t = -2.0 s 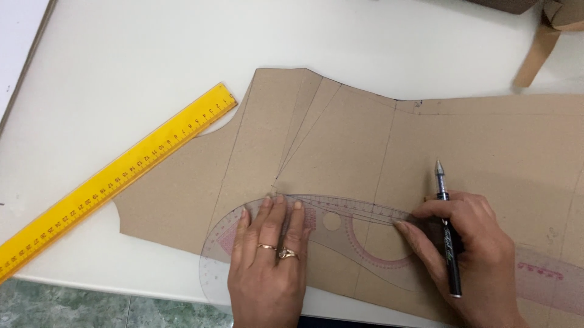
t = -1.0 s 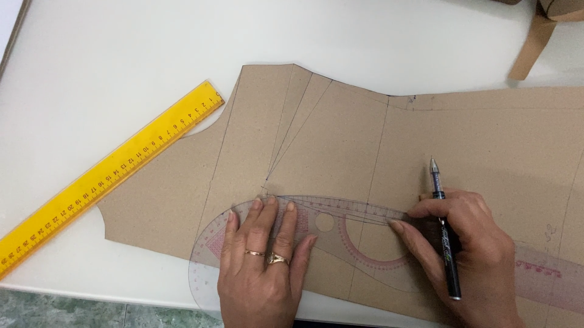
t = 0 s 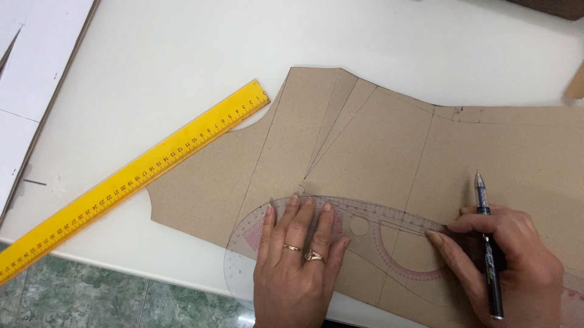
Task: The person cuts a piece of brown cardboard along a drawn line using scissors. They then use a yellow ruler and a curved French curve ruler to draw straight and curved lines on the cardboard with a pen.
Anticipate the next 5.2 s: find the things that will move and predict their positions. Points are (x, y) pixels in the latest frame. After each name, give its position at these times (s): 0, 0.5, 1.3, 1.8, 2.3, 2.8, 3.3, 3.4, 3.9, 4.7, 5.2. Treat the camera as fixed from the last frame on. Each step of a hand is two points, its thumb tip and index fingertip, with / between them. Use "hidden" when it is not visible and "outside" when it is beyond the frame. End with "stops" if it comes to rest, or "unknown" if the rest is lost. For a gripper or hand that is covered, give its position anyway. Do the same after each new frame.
clear pink French curve ruler: (392, 217) (394, 216) (400, 219) (392, 227) (389, 240) (392, 223) (396, 222) (396, 222) (395, 221) (400, 222) (396, 219)
black pen: (487, 244) (486, 245) (489, 244) (397, 184) (373, 200) (432, 205) (491, 221) (494, 222) (479, 212) (499, 238) (454, 222)
left hand: (348, 236)/(331, 207) (348, 237)/(331, 208) (358, 252)/(381, 210) (369, 260)/(377, 214) (368, 261)/(353, 230) (370, 261)/(375, 214) (368, 264)/(375, 214) (367, 263)/(375, 214) (368, 260)/(376, 213) (340, 249)/(357, 213) (333, 230)/(318, 198)
right hand: (434, 236)/(454, 228) (436, 235)/(453, 230) (441, 236)/(455, 228) (367, 186)/(348, 189) (337, 205)/(324, 204) (391, 207)/(378, 211) (446, 216)/(428, 223) (449, 217)/(430, 225) (431, 207)/(414, 220) (457, 248)/(451, 223) (445, 252)/(428, 221)

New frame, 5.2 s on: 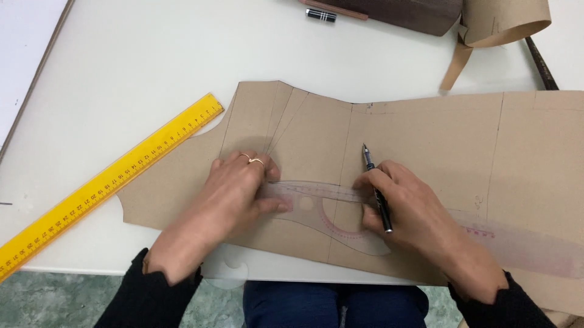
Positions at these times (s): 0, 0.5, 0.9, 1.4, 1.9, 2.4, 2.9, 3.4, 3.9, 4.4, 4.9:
clear pink French curve ruler: (336, 192) (366, 145) (342, 192) (340, 196) (338, 194) (336, 193) stops
black pen: (377, 188) (458, 160) (384, 206) (385, 206) (387, 201) (388, 199) (388, 199) stops
left hand: (288, 208)/(274, 184) (240, 147)/(236, 153) (236, 154)/(220, 119) (269, 182)/(264, 155) (270, 179)/(276, 158) (268, 178)/(273, 149) (263, 171)/(274, 146) (261, 170)/(273, 146) (261, 172)/(273, 146) stops
right hand: (374, 212)/(360, 190) (420, 170)/(410, 160) (379, 196)/(359, 191) (367, 209)/(358, 202) (364, 205)/(362, 197) (365, 201)/(363, 196) stops

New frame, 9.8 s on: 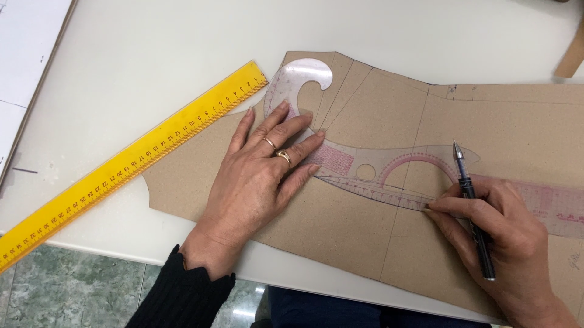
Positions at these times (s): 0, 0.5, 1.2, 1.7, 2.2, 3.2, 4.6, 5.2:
black pen: (472, 210) (471, 209) (468, 210) (465, 209) (465, 209) (488, 242) (363, 241) (411, 258)
left hand: (317, 167)/(323, 134) (316, 167)/(322, 135) (314, 174)/(321, 146) (309, 174)/(364, 194) (311, 166)/(367, 193) (318, 157)/(373, 198) (323, 171)/(346, 200) (314, 157)/(377, 200)
right hand: (433, 214)/(434, 204) (431, 214)/(433, 203) (431, 212)/(434, 204) (428, 210)/(431, 204) (427, 209)/(432, 201) (467, 227)/(441, 217) (338, 228)/(328, 211) (385, 248)/(373, 228)

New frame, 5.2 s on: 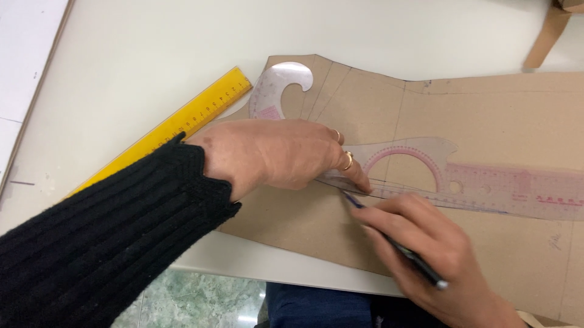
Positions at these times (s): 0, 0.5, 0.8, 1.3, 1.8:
clear pink French curve ruler: (383, 191) (389, 191) (385, 188) (413, 150) (537, 135)
black pen: (394, 241) (487, 195) (470, 195) (535, 186) outside
left hand: (302, 153)/(365, 191) (309, 194)/(330, 176) (321, 225)/(321, 213) (320, 227)/(318, 222) (316, 221)/(314, 216)
right hand: (370, 233)/(357, 215) (464, 219)/(451, 188) (472, 214)/(441, 188) (539, 199)/(504, 172) outside

